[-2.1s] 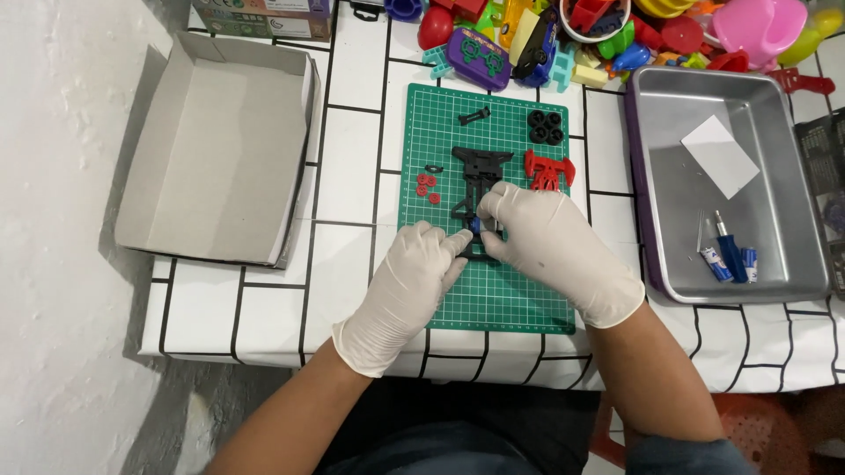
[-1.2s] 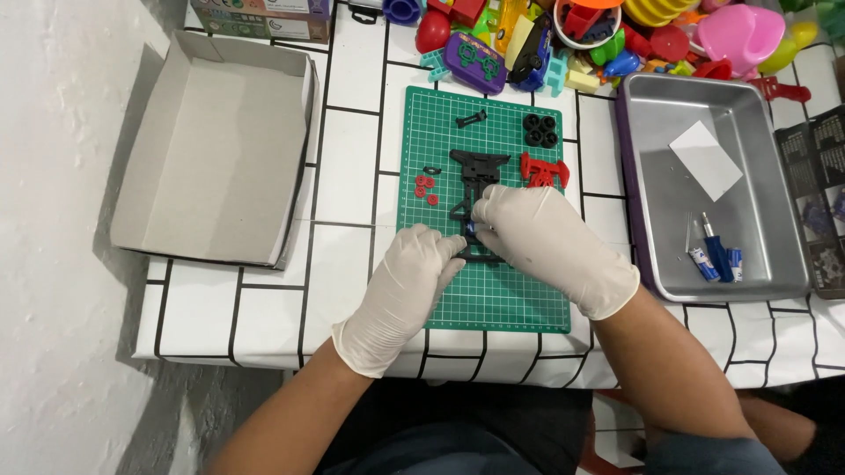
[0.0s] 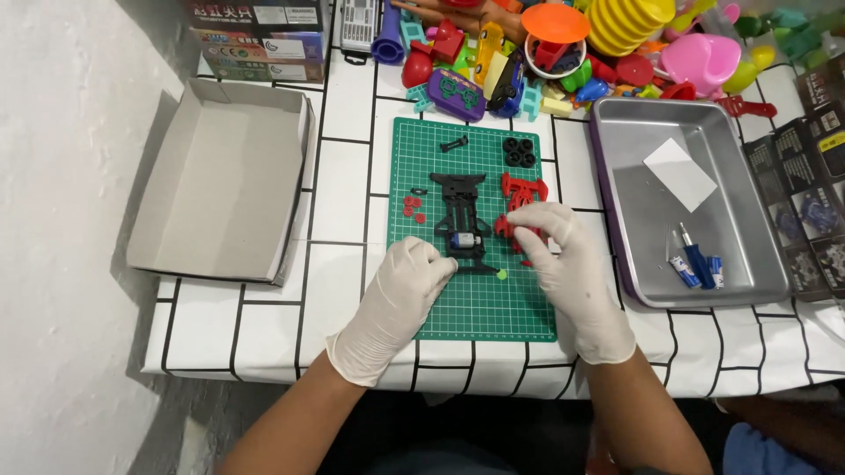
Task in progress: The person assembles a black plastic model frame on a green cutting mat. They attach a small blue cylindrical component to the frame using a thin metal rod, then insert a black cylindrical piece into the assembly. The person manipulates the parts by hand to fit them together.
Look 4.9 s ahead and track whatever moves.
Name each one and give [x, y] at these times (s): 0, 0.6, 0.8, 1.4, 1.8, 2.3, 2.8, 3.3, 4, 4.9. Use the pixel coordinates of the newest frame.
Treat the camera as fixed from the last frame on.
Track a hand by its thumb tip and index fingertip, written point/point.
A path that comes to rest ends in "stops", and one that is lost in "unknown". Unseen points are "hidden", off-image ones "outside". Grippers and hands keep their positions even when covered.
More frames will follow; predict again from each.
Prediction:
black plastic model car chassis: [462, 223] [494, 214] [493, 207] [484, 164] [487, 167] [483, 174] [486, 184] [492, 203] [493, 213] [459, 215]
small blue and silver motor: [463, 240] [487, 244] [483, 240] [478, 197] [475, 205] [473, 207] [482, 216] [485, 234] [482, 238] [456, 237]
left hand: [453, 267]/[452, 270] [464, 279]/[477, 269] [479, 291]/[464, 251] [470, 191]/[475, 170] [474, 207]/[475, 188] [472, 207]/[471, 192] [483, 212]/[477, 196] [485, 227]/[475, 214] [466, 212]/[470, 201] [404, 154]/[420, 150]
right hand: [513, 231]/[505, 218] [500, 259]/[501, 221] [496, 253]/[505, 212] [485, 205]/[509, 148] [482, 198]/[490, 160] [479, 200]/[492, 157] [507, 191]/[509, 157] [503, 186]/[509, 150] [501, 189]/[506, 159] [469, 193]/[464, 176]

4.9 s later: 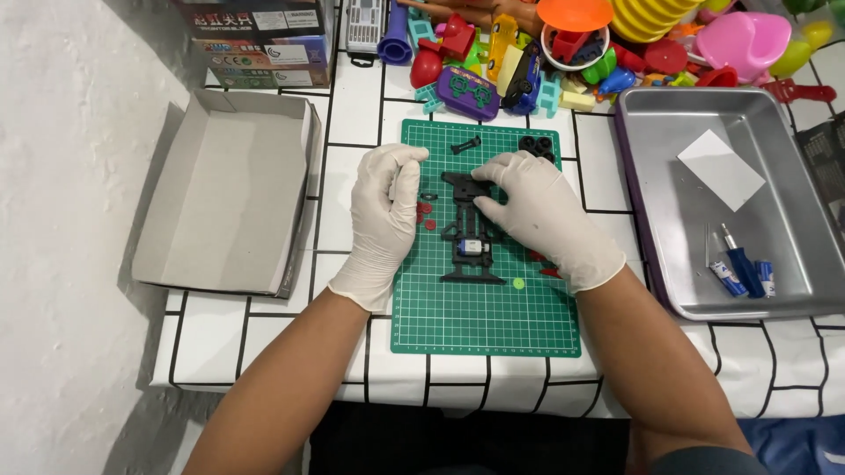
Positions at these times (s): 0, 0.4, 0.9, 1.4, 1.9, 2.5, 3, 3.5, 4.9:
thin metal axle rod: [706, 248] [706, 248] [706, 248] [708, 235] [705, 233] [429, 269] [426, 258] stops
left hand: [409, 162]/[425, 156] [411, 172]/[408, 113] [429, 167]/[439, 153] [426, 171]/[440, 166] [426, 175]/[440, 171] [382, 160]/[396, 158] [393, 157]/[405, 159] [432, 174]/[422, 154] [422, 169]/[424, 165]
right hand: [483, 199]/[477, 181] [608, 119]/[609, 132] [738, 244]/[739, 254] [718, 245]/[722, 253] [724, 245]/[726, 263] [422, 249]/[431, 262] [427, 244]/[438, 249] [715, 190]/[698, 193] [694, 176]/[692, 180]

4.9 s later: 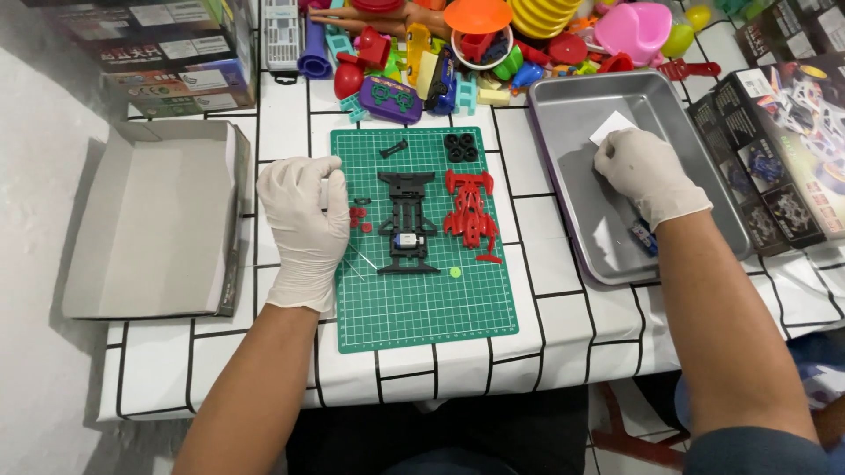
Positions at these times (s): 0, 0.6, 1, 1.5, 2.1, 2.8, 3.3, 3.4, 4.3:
left hand: [337, 173]/[340, 169] [310, 163]/[323, 156] [318, 159]/[327, 166] [323, 161]/[337, 174] [334, 171]/[346, 173] [326, 170]/[346, 174] [330, 166]/[337, 165] [329, 166]/[336, 167] [319, 169]/[337, 167]
right hand: [604, 154]/[605, 158] [404, 178]/[409, 180] [353, 178]/[364, 176] [375, 163]/[367, 163] [651, 235]/[646, 234] [688, 189]/[689, 185] [400, 188]/[404, 186] [369, 183]/[376, 186] [712, 237]/[696, 225]

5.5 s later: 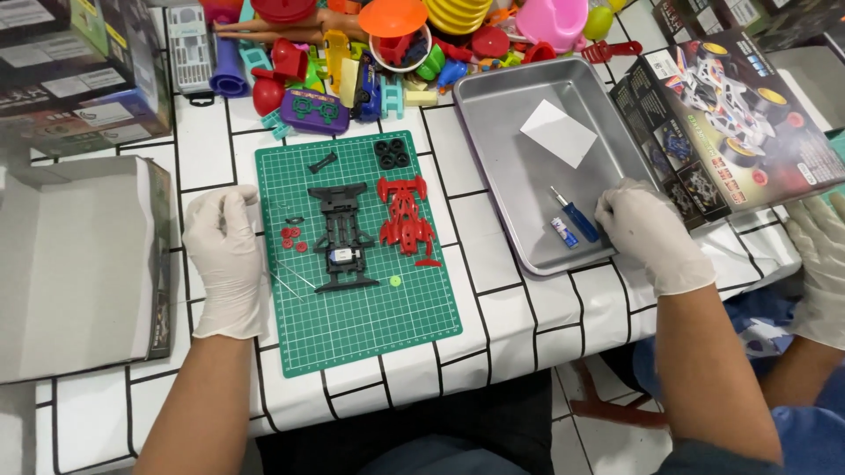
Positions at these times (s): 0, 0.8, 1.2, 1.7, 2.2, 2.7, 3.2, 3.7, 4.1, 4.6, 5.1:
thin metal axle rod: [300, 276] [300, 276] [300, 276] [300, 276] [300, 276] [300, 276] [300, 276] [300, 276] [300, 276] [281, 267] [281, 258]
small black wheel: [401, 160] [401, 160] [401, 160] [401, 160] [401, 160] [401, 160] [398, 155] [325, 190] [234, 204] [189, 200] [216, 199]
left hand: [236, 194]/[252, 192] [229, 184]/[256, 187] [232, 189]/[260, 193] [225, 193]/[253, 180] [232, 218]/[207, 150] [252, 209]/[258, 207] [252, 207]/[257, 205] [296, 229]/[265, 189] [246, 213]/[215, 188] [198, 204]/[163, 183] [226, 209]/[191, 182]
right hand: [601, 214]/[607, 217] [287, 198]/[295, 200] [282, 198]/[286, 201] [327, 222]/[316, 223] [344, 268]/[343, 267] [404, 196]/[395, 183] [383, 166]/[389, 153] [320, 202]/[327, 187] [271, 240]/[277, 237] [306, 265]/[316, 270] [289, 254]/[280, 253]

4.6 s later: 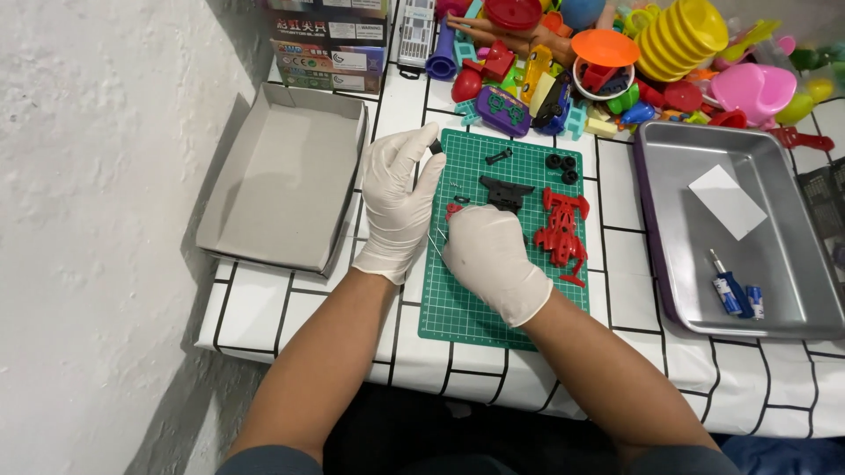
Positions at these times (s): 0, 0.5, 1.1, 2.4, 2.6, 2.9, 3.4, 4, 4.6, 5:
thin metal axle rod: [441, 236] [484, 223] [516, 198] [516, 200] [516, 200] [515, 201] [513, 211] [514, 211] [549, 189] [617, 145]
small black wheel: [436, 148] [454, 154] [502, 187] [503, 192] [502, 193] [502, 194] [502, 204] [505, 205] [516, 202] [596, 170]
left hand: [443, 153]/[434, 126] [462, 165]/[450, 133] [507, 194]/[508, 165] [507, 198]/[511, 173] [505, 196]/[509, 173] [504, 199]/[508, 176] [509, 210]/[509, 185] [509, 214]/[512, 188] [523, 211]/[529, 168] [511, 201]/[523, 174]
right hand: [463, 241]/[471, 249] [490, 223]/[483, 219] [525, 208]/[519, 196] [531, 210]/[519, 203] [532, 209]/[520, 202] [531, 209]/[519, 203] [528, 215]/[520, 214] [526, 215]/[515, 214] [508, 219]/[521, 193] [597, 177]/[606, 162]

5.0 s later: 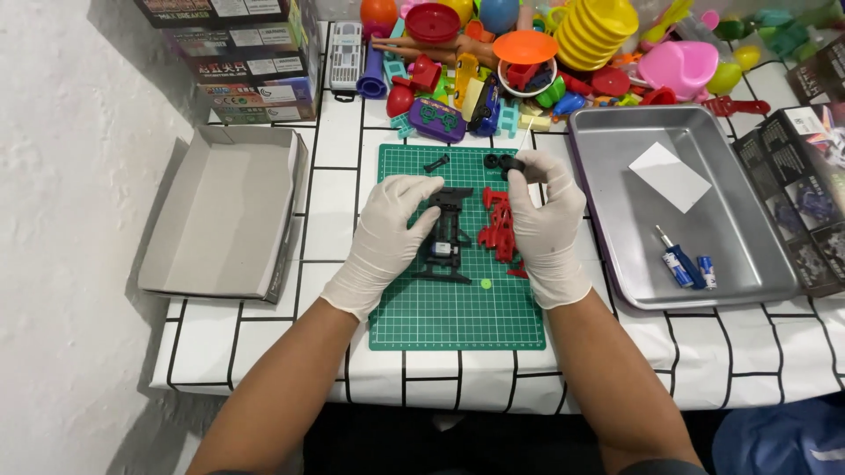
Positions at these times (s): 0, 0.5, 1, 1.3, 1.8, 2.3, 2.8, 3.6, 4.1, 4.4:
black plastic model car chassis: [446, 234] [446, 232] [441, 222] [412, 204] [420, 176] [423, 202] [417, 189] [415, 191] [423, 200] [434, 253]
small blue and silver motor: [442, 248] [443, 247] [447, 241] [429, 221] [443, 175] [448, 188] [427, 165] [429, 165] [437, 175] [447, 232]
thin metal axle rod: [526, 139] [534, 139] [538, 137] [526, 143] [469, 159] [469, 160] [491, 159] [478, 181] [467, 181] [470, 236]
small black wheel: [515, 165] [524, 161] [530, 159] [524, 165] [492, 178] [490, 177] [510, 177] [505, 198] [482, 187] [486, 245]
left hand: [437, 206]/[442, 178] [444, 214]/[458, 187] [432, 194]/[442, 162] [388, 190]/[371, 141] [395, 176]/[375, 162] [414, 181]/[445, 186] [405, 209]/[429, 163] [397, 209]/[434, 166] [413, 220]/[438, 157] [430, 268]/[428, 206]
right hand: [515, 171]/[519, 156] [525, 165]/[528, 155] [533, 163]/[534, 154] [524, 168]/[526, 160] [495, 174]/[488, 170] [492, 173]/[490, 168] [513, 176]/[510, 169] [510, 199]/[504, 191] [479, 188]/[476, 172] [486, 247]/[483, 231]

